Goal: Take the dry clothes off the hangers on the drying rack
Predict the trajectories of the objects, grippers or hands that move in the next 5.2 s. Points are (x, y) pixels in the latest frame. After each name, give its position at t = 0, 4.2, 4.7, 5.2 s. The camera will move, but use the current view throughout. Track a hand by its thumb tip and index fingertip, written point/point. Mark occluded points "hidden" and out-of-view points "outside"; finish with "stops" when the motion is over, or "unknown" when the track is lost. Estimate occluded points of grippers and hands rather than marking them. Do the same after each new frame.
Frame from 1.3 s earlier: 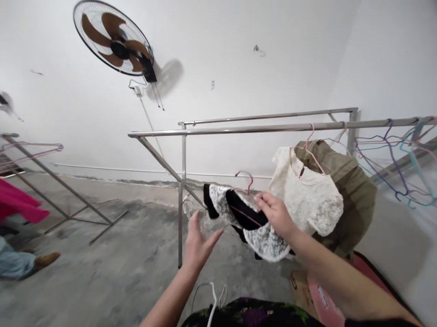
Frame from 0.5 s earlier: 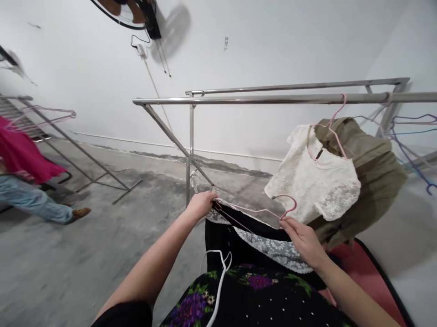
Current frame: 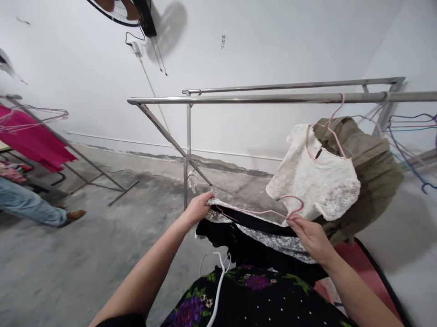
black garment with white lace: (251, 238) (342, 271) stops
white lace top: (315, 179) (315, 179) (305, 180) (299, 183)
pink hanger: (330, 129) (330, 129) (325, 127) (293, 129)
right hand: (288, 226)/(282, 228) (413, 264)/(411, 270) (324, 146)/(323, 143) (299, 148)/(294, 152)

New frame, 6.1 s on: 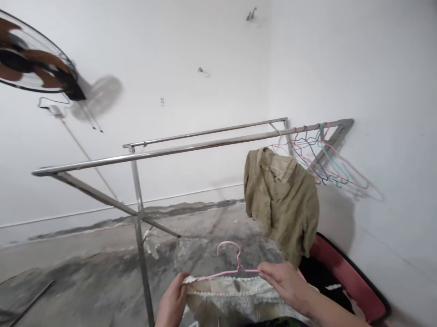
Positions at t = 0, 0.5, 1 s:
white lace top: (229, 300) (214, 304) (242, 303)
pink hanger: (236, 268) (227, 298) (249, 266)
right hand: (259, 273)/(263, 286) (261, 289)/(266, 295) (270, 273)/(272, 283)

